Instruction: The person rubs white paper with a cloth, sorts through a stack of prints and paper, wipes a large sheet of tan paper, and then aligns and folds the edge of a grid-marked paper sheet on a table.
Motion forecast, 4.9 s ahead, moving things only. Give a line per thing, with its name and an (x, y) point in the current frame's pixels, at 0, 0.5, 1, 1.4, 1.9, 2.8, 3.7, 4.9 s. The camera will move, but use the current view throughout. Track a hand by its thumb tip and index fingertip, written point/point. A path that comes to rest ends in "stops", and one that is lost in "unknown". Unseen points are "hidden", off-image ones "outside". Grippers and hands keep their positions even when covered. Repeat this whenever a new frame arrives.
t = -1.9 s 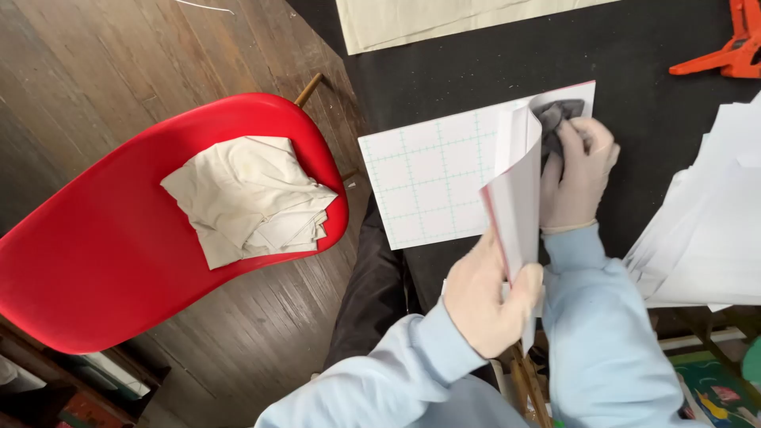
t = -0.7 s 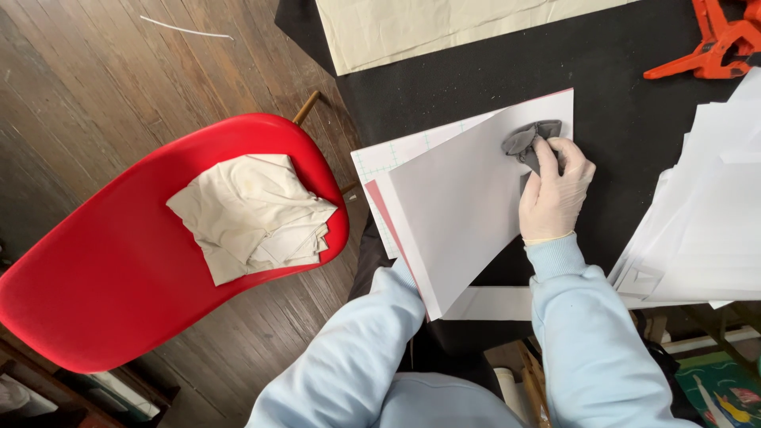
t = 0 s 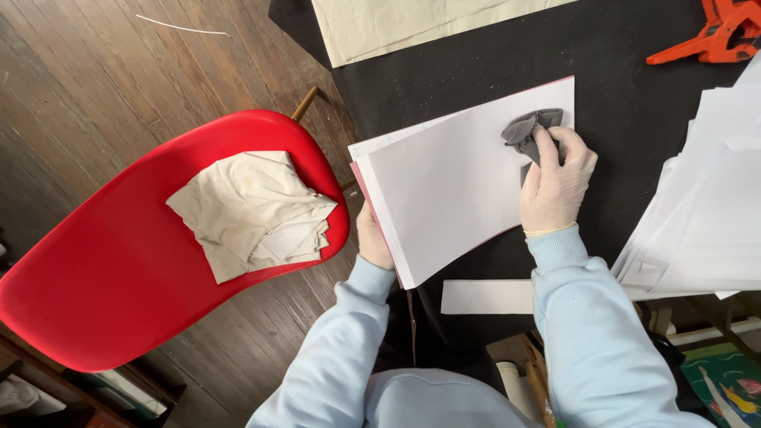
dark gray cloth: (529, 132) (507, 140) (486, 153) (516, 158) (538, 140) (522, 238) (615, 124) (488, 132)
pink print with white back: (458, 184) (464, 173) (474, 170) (480, 171) (470, 172) (479, 167) (508, 158) (519, 148)
left hand: (373, 197)/(385, 185) (370, 207)/(385, 209) (380, 206)/(376, 196) (389, 211)/(381, 192) (390, 213)/(383, 194) (393, 215)/(384, 193) (421, 203)/(413, 184) (422, 202)/(420, 183)
right hand: (539, 161)/(536, 132) (516, 171)/(515, 136) (501, 181)/(490, 153) (528, 185)/(520, 160) (544, 169)/(540, 140) (534, 218)/(554, 169) (594, 135)/(633, 102) (504, 155)/(504, 123)

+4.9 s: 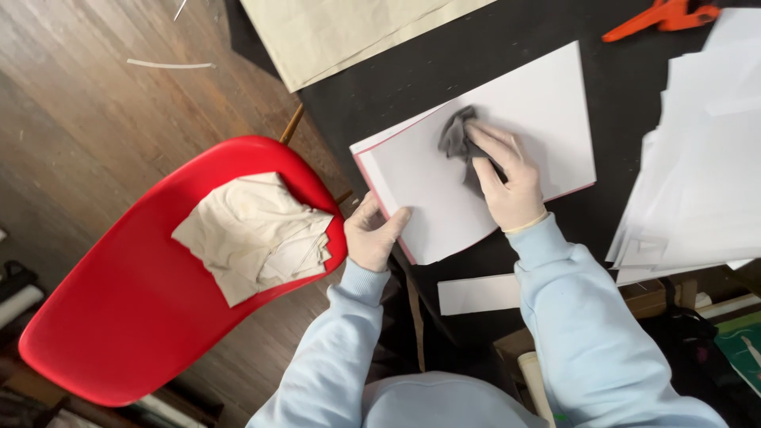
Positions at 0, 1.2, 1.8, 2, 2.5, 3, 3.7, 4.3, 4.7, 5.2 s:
dark gray cloth: (461, 137) (512, 111) (483, 116) (479, 118) (469, 122) (461, 123) (450, 130) (440, 133) (475, 124) (487, 116)
pink print with white back: (482, 155) (462, 163) (457, 160) (455, 161) (458, 158) (479, 152) stops
glossy white backing sheet: hidden hidden hidden hidden (370, 179) (369, 188) (369, 211) (371, 219) stops
left hand: (408, 212)/(403, 194) (400, 211)/(397, 196) (403, 216)/(396, 199) (405, 218)/(395, 198) (406, 218)/(395, 198) (394, 223)/(387, 199) (378, 232)/(372, 206) (370, 238)/(365, 212) stops
right hand: (480, 157)/(476, 126) (516, 133)/(507, 103) (489, 140)/(477, 117) (485, 142)/(473, 119) (475, 147)/(463, 125) (471, 153)/(456, 127) (462, 155)/(447, 130) (451, 158)/(437, 131) (488, 152)/(482, 123) (494, 141)/(486, 112)

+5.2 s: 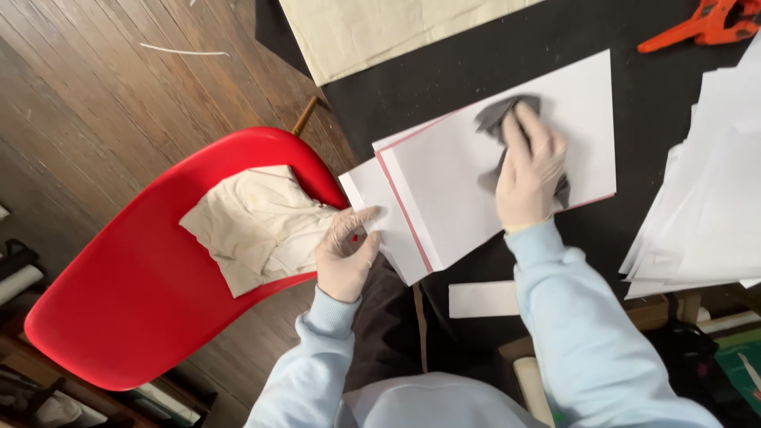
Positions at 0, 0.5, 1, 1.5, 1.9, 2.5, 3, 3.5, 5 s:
dark gray cloth: (505, 120) (469, 145) (467, 146) (442, 138) (558, 137) (475, 169) (467, 171) (455, 171) (469, 126)
glossy white backing sheet: (384, 215) (386, 216) (373, 220) (370, 221) (376, 222) (376, 222) (366, 226) stops
left hand: (377, 235)/(373, 209) (382, 235)/(375, 209) (362, 243)/(356, 217) (352, 247)/(346, 222) (354, 251)/(349, 224) (354, 252)/(347, 226) (342, 259)/(339, 234) (331, 269)/(327, 244) (331, 269)/(327, 242)
right hand: (510, 146)/(506, 116) (477, 169)/(467, 145) (474, 171)/(465, 145) (453, 164)/(446, 137) (564, 163)/(565, 132) (485, 187)/(473, 167) (476, 193)/(466, 172) (463, 195)/(454, 172) (482, 149)/(473, 118)

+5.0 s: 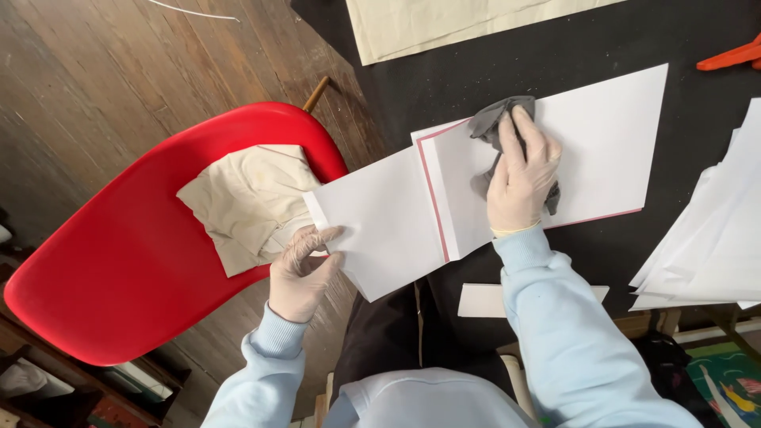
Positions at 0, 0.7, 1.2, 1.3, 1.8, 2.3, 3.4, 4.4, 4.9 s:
dark gray cloth: (497, 125) (465, 137) (459, 145) (457, 141) (453, 143) (448, 149) (488, 142) (476, 139) (458, 146)
glossy white backing sheet: (378, 221) (370, 222) (368, 228) (367, 223) (360, 225) (355, 229) (359, 229) (347, 233) (334, 245)
left hand: (341, 258)/(339, 230) (333, 264)/(331, 238) (324, 267)/(323, 240) (324, 268)/(322, 241) (310, 270)/(309, 243) (302, 273)/(297, 245) (299, 275)/(296, 246) (278, 282)/(273, 255) (262, 292)/(256, 264)
right hand: (507, 150)/(503, 117) (474, 162)/(469, 140) (469, 166)/(463, 145) (469, 166)/(462, 145) (464, 167)/(456, 151) (458, 167)/(450, 150) (495, 171)/(491, 148) (485, 166)/(476, 143) (468, 164)/(460, 149)

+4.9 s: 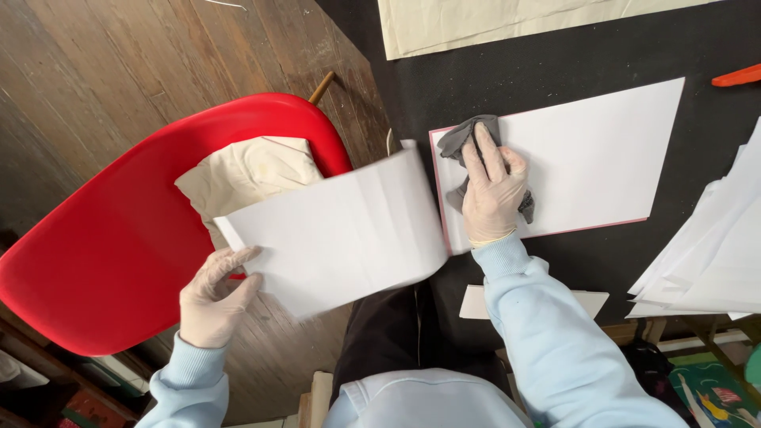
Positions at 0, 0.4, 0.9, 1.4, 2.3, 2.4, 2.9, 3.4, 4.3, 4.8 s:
dark gray cloth: (465, 141) (439, 152) (383, 204) (395, 225) (419, 267) (427, 265) (461, 258) (494, 220) (479, 183) (479, 150)
pink print with white back: (555, 163) (555, 163) (555, 163) (555, 163) (555, 163) (555, 163) (555, 163) (564, 116) (511, 150) (524, 119)
glossy white backing sheet: (335, 235) (248, 232) (307, 218) (750, 349) (750, 175) (753, 175) (755, 202) stops
left hand: (260, 279)/(255, 251) (233, 290)/(226, 261) (275, 286)/(271, 251) outside (733, 226)/outside (736, 231)/outside (649, 240)/(699, 197) (512, 111)/(535, 15) (477, 129)/(493, 56) (498, 43)/(510, 11)
right hand: (474, 160)/(467, 144) (459, 175)/(450, 151) (432, 233)/(408, 211) (448, 340)/(439, 316) (597, 353)/(613, 332) (605, 345)/(622, 323) (638, 307)/(661, 292) (647, 277)/(672, 263) (596, 295)/(642, 285) (647, 304)/(668, 294)

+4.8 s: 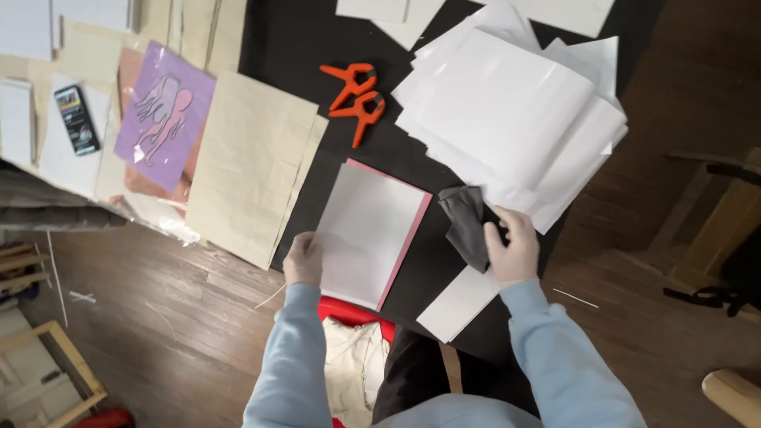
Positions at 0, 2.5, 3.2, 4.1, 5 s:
dark gray cloth: (467, 224) (558, 243) (558, 243) (558, 243) (545, 209)
pink print with white back: (369, 234) (410, 241) (432, 258) (421, 256) hidden
large folded tan paper: (254, 166) (254, 166) (276, 194) (327, 290) (395, 209)
orange spring clamp: (364, 111) (364, 111) (364, 111) (450, 134) hidden
left hand: (317, 244)/(313, 234) outside (219, 211)/(218, 194) (270, 295)/(266, 279) (363, 233)/(342, 216)
right hand: (487, 225)/(496, 207) (431, 292)/(443, 277) (454, 291)/(478, 273) (435, 165)/(429, 153) (509, 236)/(518, 211)

